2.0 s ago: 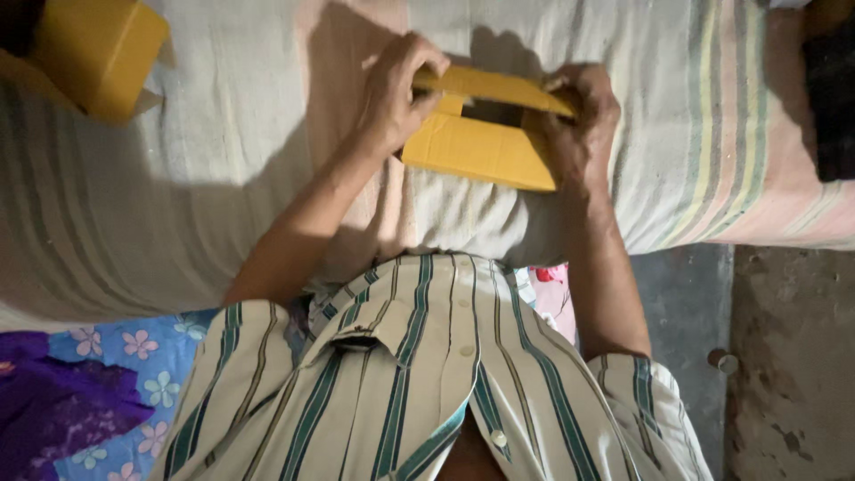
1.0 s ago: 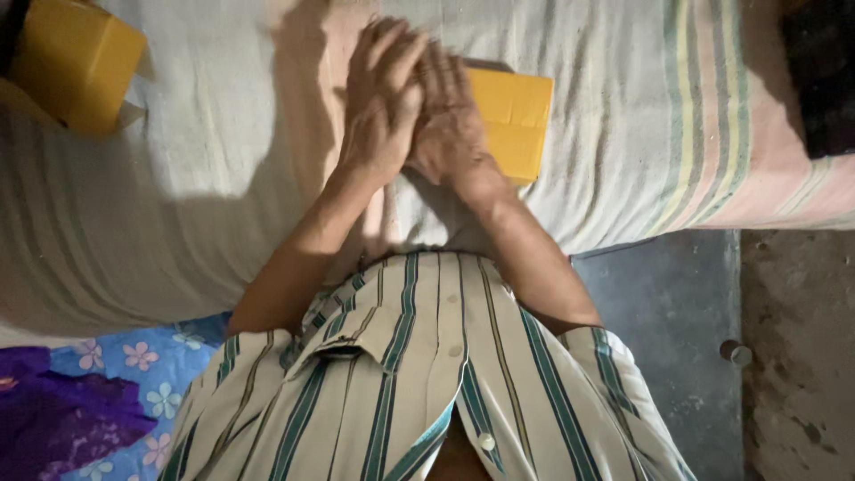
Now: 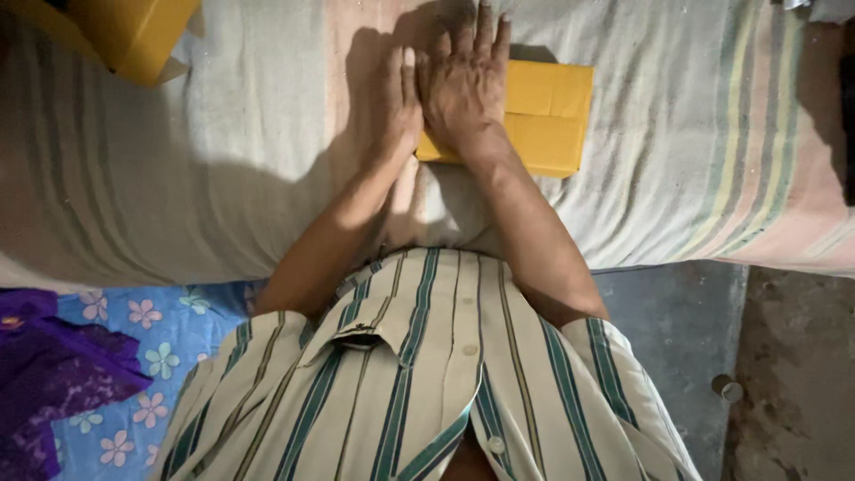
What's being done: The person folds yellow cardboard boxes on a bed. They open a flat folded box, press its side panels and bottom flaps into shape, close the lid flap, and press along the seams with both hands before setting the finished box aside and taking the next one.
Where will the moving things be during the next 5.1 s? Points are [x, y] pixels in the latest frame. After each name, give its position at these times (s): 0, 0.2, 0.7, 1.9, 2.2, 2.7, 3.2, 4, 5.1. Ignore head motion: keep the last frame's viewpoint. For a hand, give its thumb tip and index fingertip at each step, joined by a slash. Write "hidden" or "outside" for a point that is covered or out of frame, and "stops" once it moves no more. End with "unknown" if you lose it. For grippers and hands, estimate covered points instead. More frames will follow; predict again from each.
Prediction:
left hand: [413, 52]/[420, 52] [420, 59]/[410, 49] [567, 51]/[556, 34] [519, 42]/[496, 42] [608, 59]/[582, 42] [494, 39]/[483, 39] [484, 9]/[477, 25] [488, 26]/[480, 27] [464, 175]/[457, 84]
right hand: [419, 61]/[444, 27] [462, 63]/[489, 28] [587, 72]/[636, 41] [594, 76]/[632, 46] [596, 81]/[634, 50] [512, 73]/[521, 48] [517, 45]/[548, 16] [480, 53]/[499, 43] [493, 173]/[565, 93]

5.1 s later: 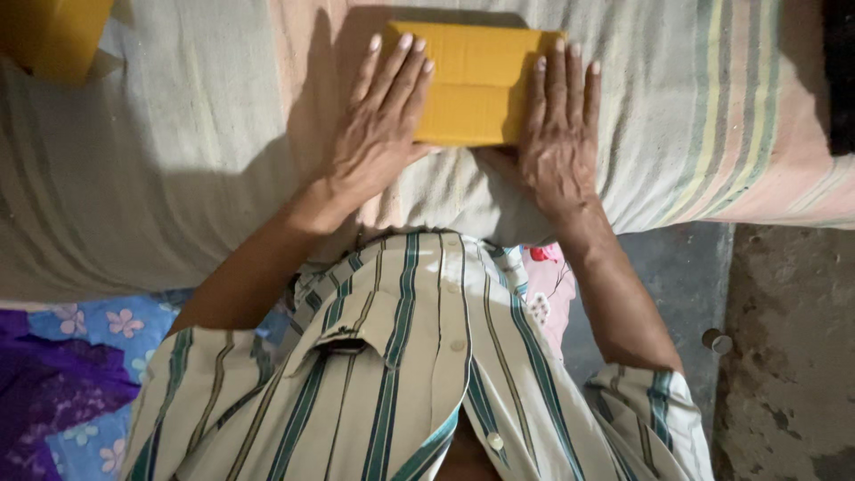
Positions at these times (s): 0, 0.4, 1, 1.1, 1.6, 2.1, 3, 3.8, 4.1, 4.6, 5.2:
yellow cardboard box: [474, 86] [477, 81] [477, 80] [478, 79] [474, 80] [480, 79] [462, 77] [469, 88] [471, 104] [490, 77] [490, 71]
left hand: [442, 153]/[425, 56] [427, 145]/[417, 58] [444, 107]/[423, 66] [443, 75]/[417, 50] [478, 19]/[438, 3] [459, 1]/outside [437, 66]/[434, 7] [411, 82]/[378, 32] [408, 116]/[385, 46] [402, 67]/[402, 33] [404, 113]/[410, 51]
right hand: [470, 149]/[538, 58] [487, 141]/[544, 62] [499, 117]/[533, 70] [512, 90]/[546, 59] [496, 17]/[532, 19] [484, 19]/outside [479, 69]/[509, 10] [526, 85]/[560, 44] [524, 131]/[550, 73] [547, 100]/[581, 29] [507, 58]/outside

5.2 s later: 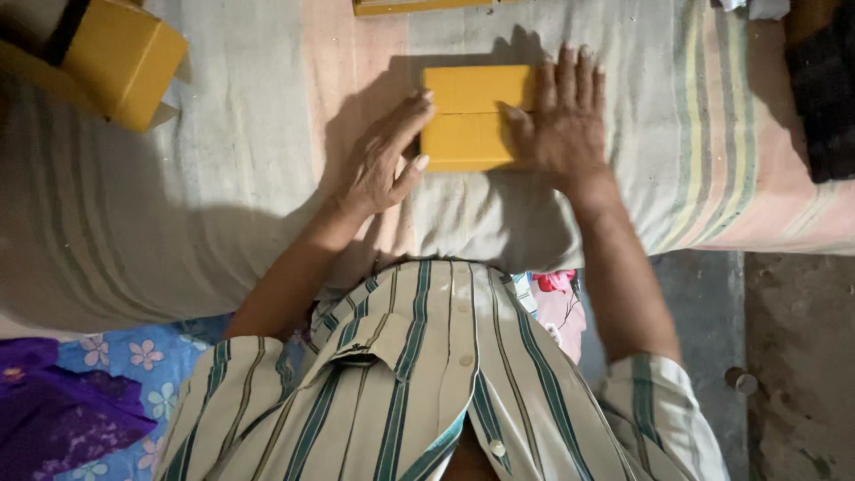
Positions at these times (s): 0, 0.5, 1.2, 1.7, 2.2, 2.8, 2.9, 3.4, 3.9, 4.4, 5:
yellow cardboard box: [494, 116] [475, 111] [486, 116] [484, 115] [487, 114] [482, 124] [484, 125] [488, 125] [484, 126] [487, 123] [492, 118]
left hand: [418, 153]/[423, 101] [370, 142]/[355, 79] [430, 113]/[420, 64] [435, 125]/[405, 66] [531, 78]/[515, 67] [515, 66]/[500, 75] [535, 59]/[518, 66] [487, 59]/[475, 81] [462, 66]/[450, 72] [461, 57]/[449, 66] [453, 33]/[448, 34]
right hand: [509, 105]/[549, 55] [358, 103]/[369, 42] [498, 83]/[541, 54] [465, 62]/[490, 24] [545, 69]/[573, 48] [530, 89]/[541, 74] [530, 94]/[541, 76] [543, 73]/[548, 72] [541, 76]/[550, 70] [517, 74]/[530, 62] [478, 78]/[486, 50]

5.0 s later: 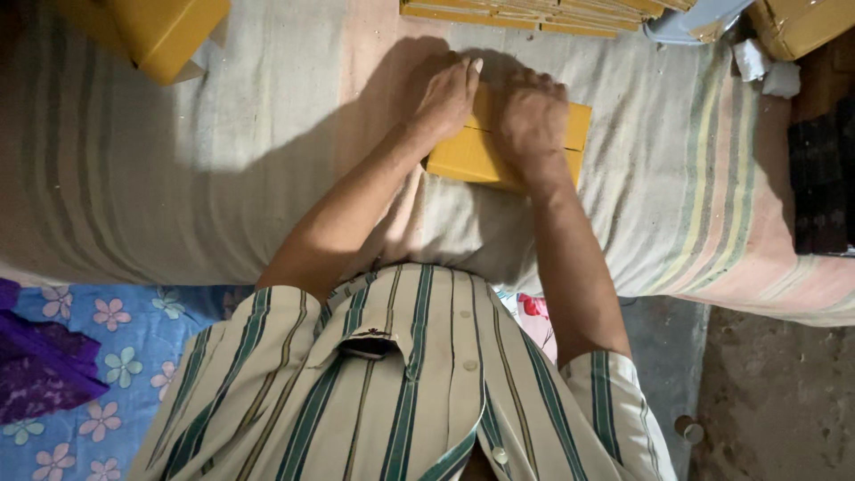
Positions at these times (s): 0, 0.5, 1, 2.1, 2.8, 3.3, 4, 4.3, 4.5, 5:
yellow cardboard box: [508, 138] [512, 137] [512, 135] outside outside outside outside [16, 75] outside outside
left hand: [487, 48]/[480, 49] [483, 214]/[504, 116] [456, 155]/[457, 102] outside outside [64, 172]/outside [76, 214]/outside [98, 103]/outside [70, 46]/outside outside
right hand: [501, 96]/[513, 71] [476, 180]/[525, 110] [539, 184]/[577, 130] [553, 203]/[579, 155] [605, 157]/[614, 126] [635, 111]/[659, 88] [621, 159]/[649, 136] [601, 156]/[621, 136] [595, 159]/[612, 141] [589, 164]/[606, 143]

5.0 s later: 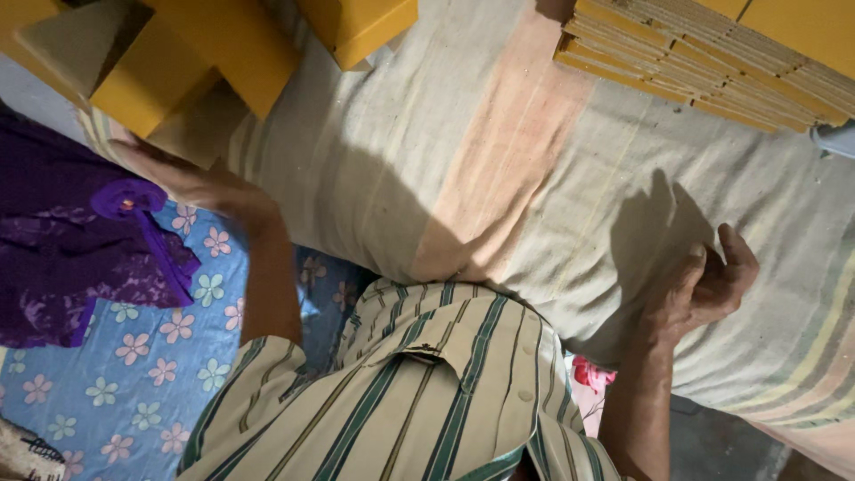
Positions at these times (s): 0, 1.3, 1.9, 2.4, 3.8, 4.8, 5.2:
yellow cardboard box: [187, 67] [291, 33] stops
yellow cardboard box: [788, 24] [788, 24] [763, 11] [750, 29] [639, 194] [638, 185] [668, 190]
left hand: [151, 170]/[157, 115] [344, 121]/[270, 111] unknown
right hand: [699, 251]/[725, 235] [724, 248]/[741, 230] outside outside [726, 207]/[730, 211] [681, 166]/[696, 163] [752, 149]/[777, 129]

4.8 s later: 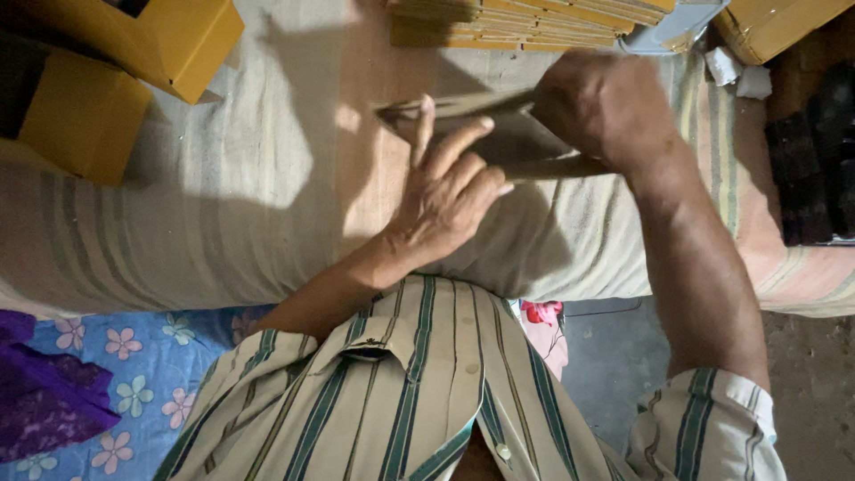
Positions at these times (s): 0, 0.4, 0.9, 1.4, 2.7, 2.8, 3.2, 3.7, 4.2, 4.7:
yellow cardboard box: [501, 134] [526, 131] [525, 129] [505, 123] [468, 125] [473, 125] [503, 129] [511, 127] [516, 137] [509, 126]
left hand: [515, 188]/[495, 180] [484, 210]/[465, 196] [500, 172]/[493, 120] [607, 75]/[527, 108] [534, 132]/[517, 137] [533, 135]/[509, 130] [434, 123]/[405, 58] [446, 184]/[407, 111] [475, 203]/[460, 132] [465, 190]/[478, 155]
right hand: [534, 106]/[545, 99] [584, 73]/[596, 50] [656, 167]/[643, 132] [612, 176]/[611, 123] [545, 209]/[561, 151] [545, 203]/[556, 153] [613, 168]/[563, 148] [482, 141]/[462, 122] [502, 151]/[489, 145] [644, 123]/[614, 90]

